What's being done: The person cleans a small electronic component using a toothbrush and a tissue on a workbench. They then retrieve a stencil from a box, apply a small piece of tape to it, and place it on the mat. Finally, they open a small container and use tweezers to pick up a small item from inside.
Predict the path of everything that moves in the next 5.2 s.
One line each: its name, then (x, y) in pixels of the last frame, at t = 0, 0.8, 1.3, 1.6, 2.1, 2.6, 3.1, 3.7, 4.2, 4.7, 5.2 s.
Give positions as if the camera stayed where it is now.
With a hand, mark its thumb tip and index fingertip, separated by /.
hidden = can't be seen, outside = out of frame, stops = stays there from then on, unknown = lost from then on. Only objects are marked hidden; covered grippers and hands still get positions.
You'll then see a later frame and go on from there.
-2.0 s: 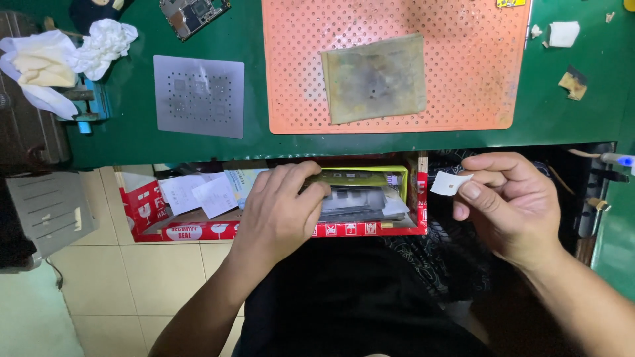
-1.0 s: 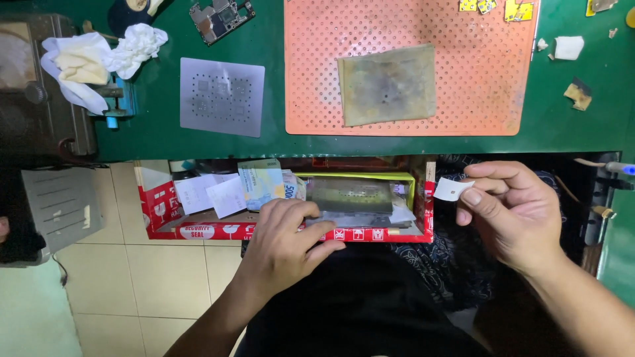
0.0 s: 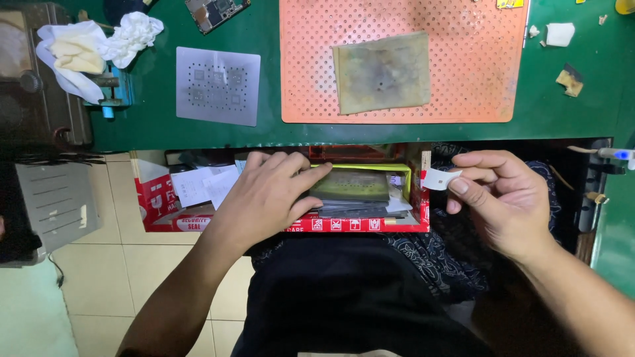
left hand: (319, 202)/(327, 167) (317, 203)/(327, 172) (313, 192)/(321, 178) (324, 210)/(326, 176) (310, 177)/(324, 177) (327, 192)/(332, 178) (352, 211)/(338, 178) (330, 163)/(336, 173) (333, 170)/(343, 169) (346, 186)/(337, 176) (326, 181)/(337, 180)
right hand: (456, 187)/(459, 161) (456, 186)/(460, 161) (454, 187)/(458, 161) (454, 186)/(458, 162) (454, 188)/(458, 162) (453, 187)/(457, 163) (451, 188)/(457, 163) (449, 188)/(453, 165) (445, 192)/(451, 167) stops

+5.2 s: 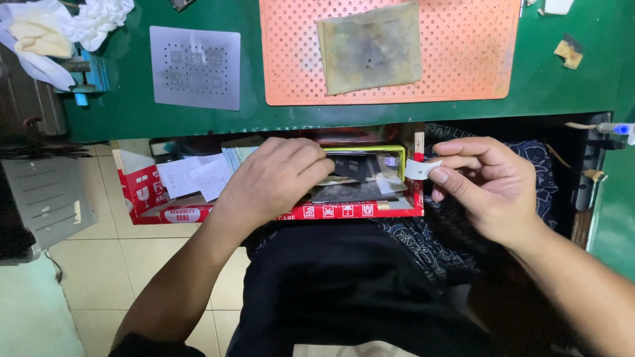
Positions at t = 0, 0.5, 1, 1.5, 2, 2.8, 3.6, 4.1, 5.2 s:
left hand: (315, 167)/(326, 166) (321, 177)/(333, 169) (306, 161)/(329, 144) (331, 203)/(335, 178) (313, 156)/(312, 155) (324, 194)/(331, 162) (318, 198)/(319, 167) (316, 191)/(317, 170) (342, 221)/(324, 194)

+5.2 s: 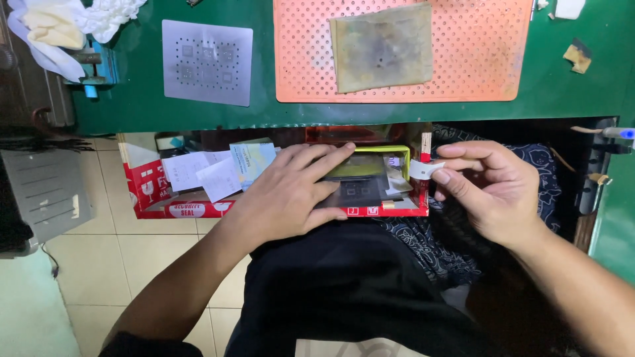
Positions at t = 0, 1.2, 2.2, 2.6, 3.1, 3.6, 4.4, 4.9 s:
small white tape piece with chip: (424, 171) (454, 155) (444, 166) (443, 164) (434, 189) (432, 189) (424, 194) (414, 204)
notched metal reballing stencil: (352, 191) (384, 280) (309, 209) (283, 184) (351, 164) (385, 184) (392, 193) (385, 201)
stack of dark metal stencils: (354, 169) (343, 176) hidden hidden hidden hidden hidden hidden
left hand: (349, 216)/(331, 190) (352, 276)/(354, 263) (346, 171)/(362, 152) (291, 208)/(281, 197) (372, 204)/(339, 161) (395, 227)/(373, 179) (400, 238)/(380, 188) (378, 209)/(365, 179)
right hand: (439, 178)/(443, 154) (468, 162)/(480, 140) (462, 169)/(467, 145) (461, 172)/(461, 145) (452, 194)/(451, 171) (449, 193)/(449, 170) (442, 194)/(436, 165) (432, 206)/(425, 174)

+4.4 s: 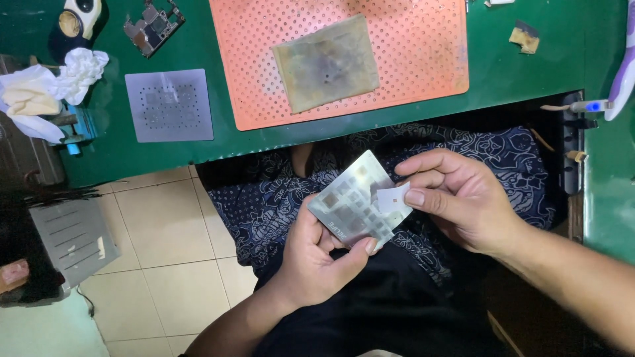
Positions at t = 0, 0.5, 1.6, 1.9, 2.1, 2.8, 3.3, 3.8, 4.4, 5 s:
small white tape piece with chip: (393, 199) (385, 211) (418, 160) (401, 169) (403, 171) (378, 215) (418, 180) (397, 192) hidden hidden
notched metal reballing stencil: (359, 203) (352, 213) (344, 198) (337, 201) (338, 203) (363, 198) (345, 197) (337, 203) (364, 215) (363, 212)
left hand: (372, 248)/(348, 200) (345, 222)/(331, 194) (320, 212)/(301, 159) (316, 213)/(299, 166) (317, 214)/(302, 168) (362, 217)/(360, 218) (341, 215)/(334, 201) (333, 215)/(328, 206) (368, 218)/(357, 214) (365, 217)/(357, 213)
right hand: (410, 198)/(401, 169) (402, 211)/(392, 180) (434, 166)/(432, 137) (420, 174)/(417, 145) (422, 175)/(421, 149) (401, 217)/(389, 191) (439, 180)/(440, 152) (417, 192)/(413, 165) (410, 200)/(403, 182) (412, 204)/(406, 185)

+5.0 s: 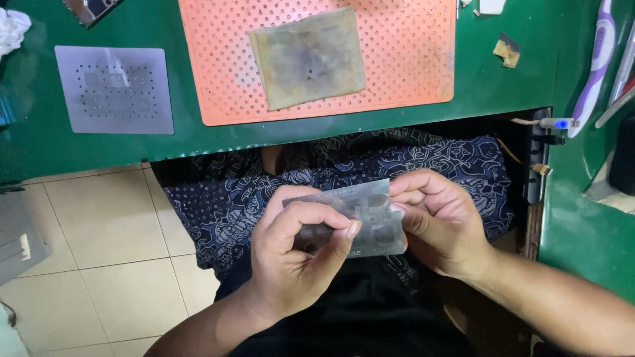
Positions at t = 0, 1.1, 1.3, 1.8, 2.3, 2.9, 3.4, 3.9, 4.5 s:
notched metal reballing stencil: (346, 220) (346, 226) (345, 224) (346, 223) (365, 227) (366, 226) (368, 227) (375, 216) (359, 290)
left hand: (352, 228)/(342, 224) (352, 233)/(342, 227) (350, 232)/(340, 225) (351, 230)/(341, 219) (340, 232)/(361, 205) (345, 231)/(358, 202) (349, 233)/(361, 199) (352, 231)/(373, 212) (355, 291)/(358, 289)
right hand: (396, 211)/(389, 192) (393, 211)/(386, 192) (394, 211)/(386, 194) (395, 211)/(386, 193) (380, 224)/(380, 197) (382, 229)/(379, 201) (386, 227)/(376, 200) (375, 236)/(378, 198) (392, 279)/(392, 283)

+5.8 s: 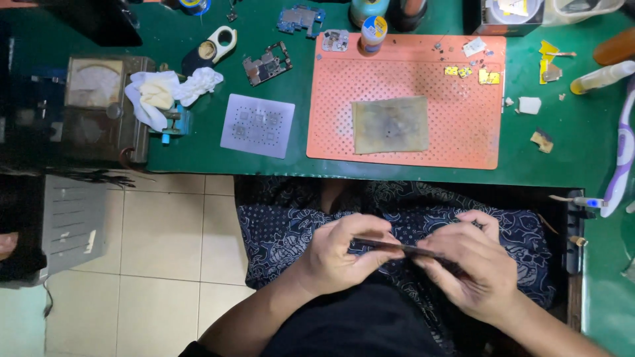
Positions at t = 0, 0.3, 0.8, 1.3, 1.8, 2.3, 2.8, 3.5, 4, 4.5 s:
notched metal reballing stencil: (402, 249) (392, 130) (398, 124) stops
small solder paste jar with blue label: (372, 41) (372, 41) (372, 41) (372, 41) (370, 41) (438, 129) (440, 138) (430, 139) (415, 104) (422, 103)
small white jar lid: (374, 28) (374, 28) (374, 28) (374, 28) (378, 34) (457, 133) (475, 142) (478, 136) (572, 132) (577, 139)
left hand: (401, 254)/(385, 224) (395, 145)/(382, 103) (356, 121)/(350, 126) (255, 124)/(247, 120) (381, 52)/(386, 7) (457, 131)/(491, 90) (472, 133)/(482, 116) (458, 123)/(463, 130) (436, 117)/(456, 71) (446, 90)/(460, 68)
right hand: (418, 259)/(426, 243) (417, 247)/(431, 216) outside outside outside (489, 158)/(517, 110) (502, 150)/(514, 121) (505, 148)/(511, 114) (571, 141)/(586, 130) outside

